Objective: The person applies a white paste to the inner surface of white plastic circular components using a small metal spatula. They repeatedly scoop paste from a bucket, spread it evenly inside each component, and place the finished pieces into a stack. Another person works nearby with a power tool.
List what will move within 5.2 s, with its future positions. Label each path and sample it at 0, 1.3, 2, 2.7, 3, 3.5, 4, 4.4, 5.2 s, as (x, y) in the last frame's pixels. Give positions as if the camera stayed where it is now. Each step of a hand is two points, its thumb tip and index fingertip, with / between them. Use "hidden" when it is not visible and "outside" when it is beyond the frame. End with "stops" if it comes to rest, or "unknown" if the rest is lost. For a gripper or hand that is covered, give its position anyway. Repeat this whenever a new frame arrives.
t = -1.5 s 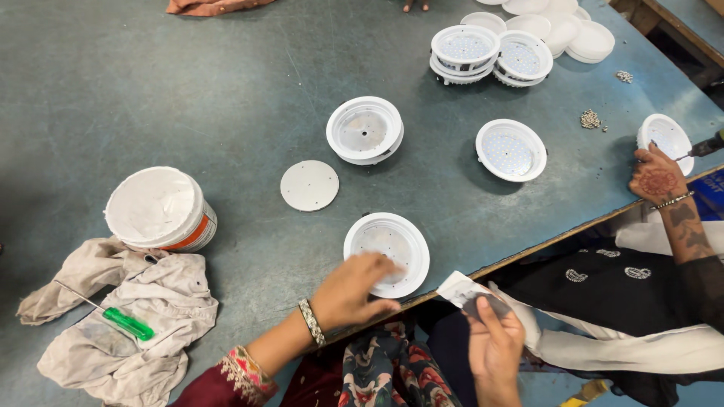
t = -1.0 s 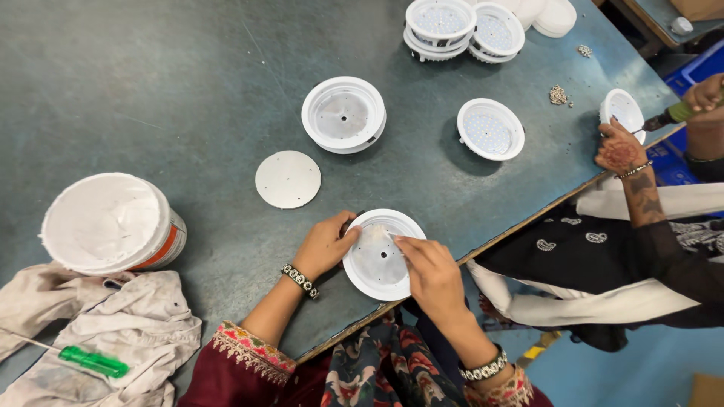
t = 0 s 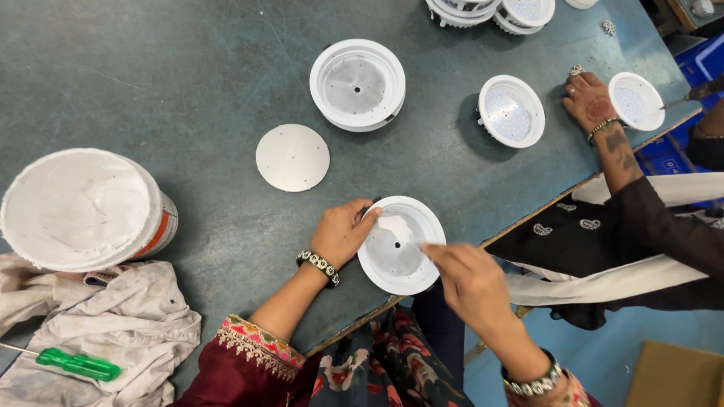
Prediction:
small flat metal spatula: (417, 245) (412, 232) (447, 213) (406, 218) (403, 200) (413, 206) (413, 227) (387, 213) (400, 252)
white round plastic housing: (400, 245) (399, 221) (408, 206) (406, 218) (406, 222) stops
left hand: (377, 211)/(372, 207) (367, 206)/(362, 202) (385, 205)/(378, 182) (376, 203)/(377, 185) (379, 204)/(381, 187) (378, 203)/(381, 187) (380, 206)/(382, 191) stops
right hand: (439, 263)/(425, 248) (429, 246)/(424, 230) (450, 219)/(448, 206) (428, 228)/(412, 218) (422, 204)/(411, 193) (436, 217)/(424, 205) (428, 238)/(419, 228) (409, 229)/(394, 216) (423, 252)/(407, 247)

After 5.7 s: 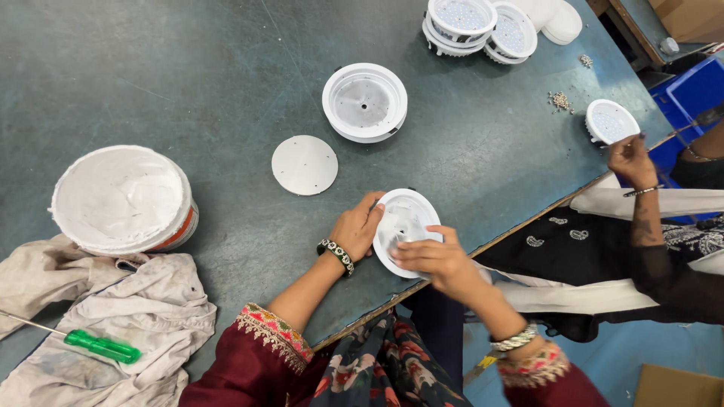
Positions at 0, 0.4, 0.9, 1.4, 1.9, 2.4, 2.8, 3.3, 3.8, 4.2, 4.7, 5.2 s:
small flat metal spatula: (399, 241) (402, 212) (387, 231) (465, 231) (473, 243) (379, 194) (54, 197) (78, 178) (99, 162) (113, 150) (203, 136) (299, 187)
flat round LED plate with holes: (304, 165) (304, 165) (304, 165) (304, 165) (297, 162) (279, 186) (272, 205) (271, 198) (276, 196) (266, 196) (261, 196) (244, 212)
left hand: (379, 205)/(385, 198) (379, 205)/(383, 198) (377, 204)/(382, 198) (377, 203)/(374, 192) (294, 161)/(264, 127) (270, 184)/(278, 169) (220, 182)/(268, 163) (221, 175)/(270, 158) (222, 179)/(271, 161) (231, 176)/(275, 156) (226, 181)/(265, 160) (200, 203)/(258, 156)
right hand: (424, 261)/(401, 260) (422, 223)/(408, 214) (405, 237)/(389, 232) (475, 241)/(467, 234) (484, 250)/(482, 239) (397, 201)/(389, 184) (72, 187)/(45, 185) (100, 195)/(78, 216) (126, 192)/(135, 188) (135, 150)/(113, 144) (225, 136)/(216, 120) (319, 210)/(312, 187)

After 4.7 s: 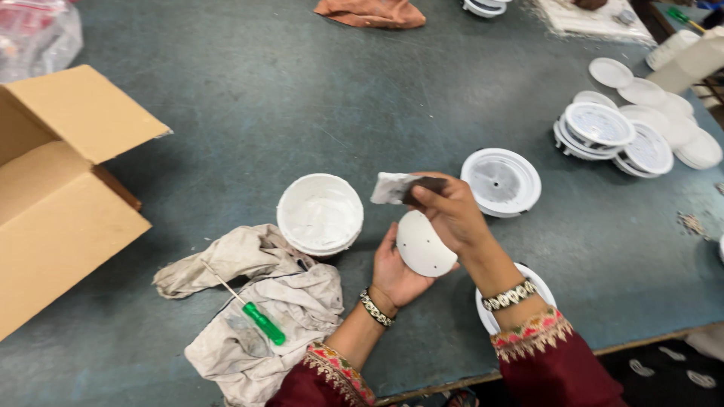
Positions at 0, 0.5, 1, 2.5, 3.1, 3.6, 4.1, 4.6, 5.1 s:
small flat metal spatula: (403, 189) (465, 244) (424, 250) (435, 236) (427, 249) (429, 259) (428, 282) (467, 275) (440, 258)
flat round LED plate with holes: (427, 243) (422, 253) (427, 259) (432, 256) (426, 257) (425, 260) (429, 261) (422, 259) (428, 265)
left hand: (393, 223)/(429, 214) (390, 238)/(428, 210) (387, 243)/(430, 216) (412, 255)/(428, 214) (393, 239)/(429, 218) (394, 233)/(434, 221) (396, 231)/(439, 227) (396, 232)/(438, 219) (406, 249)/(439, 226)
right hand: (422, 192)/(415, 179) (478, 267)/(477, 246) (434, 281)/(425, 257) (450, 254)/(445, 238) (451, 265)/(442, 250) (452, 274)/(440, 261) (452, 297)/(434, 284) (488, 292)/(482, 275) (443, 281)/(441, 260)

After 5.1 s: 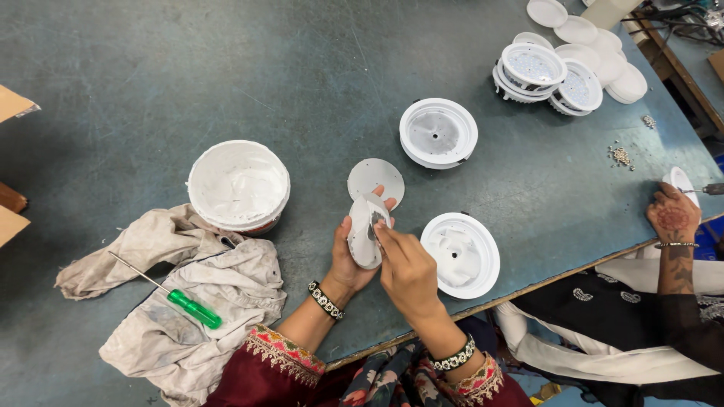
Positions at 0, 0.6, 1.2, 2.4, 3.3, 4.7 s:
small flat metal spatula: (379, 223) (380, 206) (381, 239) (400, 221) (366, 261) (396, 278)
flat round LED plate with holes: (368, 231) (363, 228) (368, 230) (390, 242) (372, 237) (365, 235)
left hand: (342, 216)/(379, 190) (338, 205)/(384, 190) (350, 214)/(377, 190) (378, 239)/(402, 201) (347, 212)/(393, 196) (332, 208)/(372, 197)
right hand: (384, 245)/(380, 224) (404, 229)/(394, 211) (399, 253)/(393, 241) (406, 240)/(404, 222) (384, 281)/(374, 262) (416, 293)/(404, 281)

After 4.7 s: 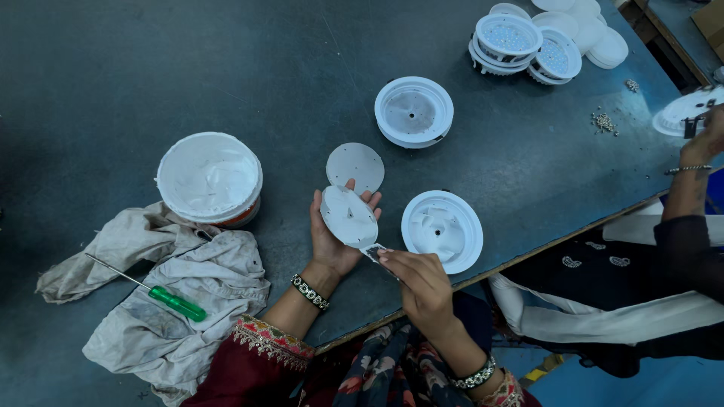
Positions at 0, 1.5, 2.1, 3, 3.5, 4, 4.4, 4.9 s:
small flat metal spatula: (378, 256) (430, 259) (476, 276) (530, 295) (548, 302) (543, 298) (534, 293) (442, 202)
white round plastic housing: (442, 232) (442, 232) (442, 232) (442, 232) (441, 221) (544, 125) stops
white round plastic housing: (414, 110) (414, 110) (414, 110) (414, 110) (414, 110) (414, 110) (424, 103) (403, 214)
flat round LED plate with holes: (348, 217) (375, 241) (418, 238) (437, 227) (428, 219) (542, 127) stops
left hand: (314, 193)/(355, 180) (352, 217)/(389, 204) (449, 230)/(454, 194) (477, 285)/(458, 250) (439, 214)/(420, 185) (497, 164)/(499, 138) (429, 132)/(439, 125) (388, 247)/(388, 210)
right hand: (400, 268)/(385, 257) (442, 286)/(433, 270) (520, 287)/(516, 276) (542, 306)/(536, 293) (562, 313)/(556, 300) (556, 306)/(551, 297) (546, 302)/(544, 294) (469, 219)/(455, 208)

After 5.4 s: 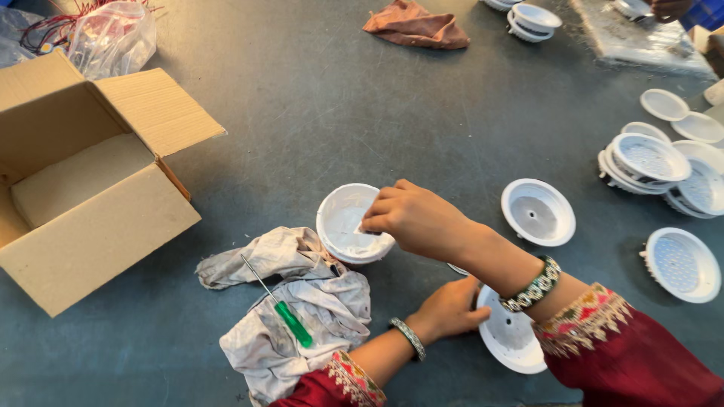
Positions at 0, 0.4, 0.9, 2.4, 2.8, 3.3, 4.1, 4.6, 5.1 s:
small flat metal spatula: (364, 228) hidden hidden (474, 248) (527, 324) (503, 313) (526, 327) (510, 322) (511, 326)
white round plastic housing: (515, 328) (512, 341) (516, 341) (507, 330) (498, 331) (497, 334) (500, 338) stops
left hand: (487, 310)/(483, 287) (486, 317)/(486, 302) (487, 320)/(485, 289) (488, 310)/(491, 284) (490, 298)/(492, 286) (489, 297)/(499, 291) stops
right hand: (388, 226)/(365, 229) (357, 226)/(346, 226) (368, 231)/(359, 235) (498, 250)/(488, 238) (544, 340)/(542, 326) (517, 335)/(508, 315) (538, 339)/(532, 326) (530, 344)/(519, 327) (527, 346)/(514, 329)

